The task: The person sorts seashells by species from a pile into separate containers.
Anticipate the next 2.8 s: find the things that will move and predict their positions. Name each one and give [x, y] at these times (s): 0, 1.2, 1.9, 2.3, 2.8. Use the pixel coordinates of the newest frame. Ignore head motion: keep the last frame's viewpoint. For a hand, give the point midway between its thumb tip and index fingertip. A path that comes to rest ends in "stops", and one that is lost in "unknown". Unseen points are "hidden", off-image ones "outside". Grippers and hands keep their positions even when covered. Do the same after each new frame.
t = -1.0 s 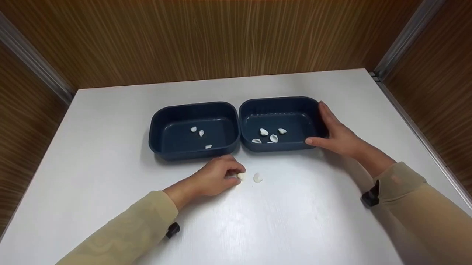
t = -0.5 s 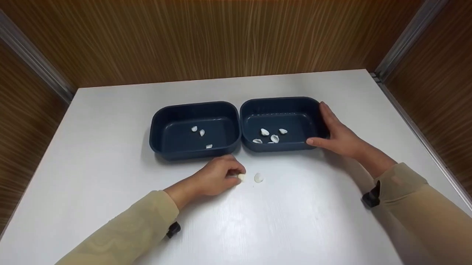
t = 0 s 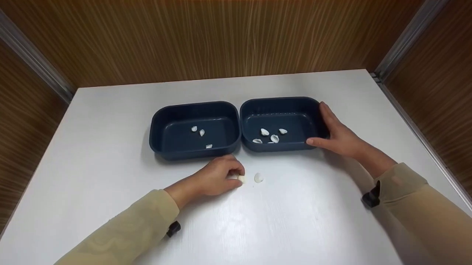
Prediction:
small white seashell: [242, 179] [241, 178] [244, 169] [254, 140] [261, 126]
left hand: [246, 177] [244, 176] [248, 168] [257, 140] [266, 125]

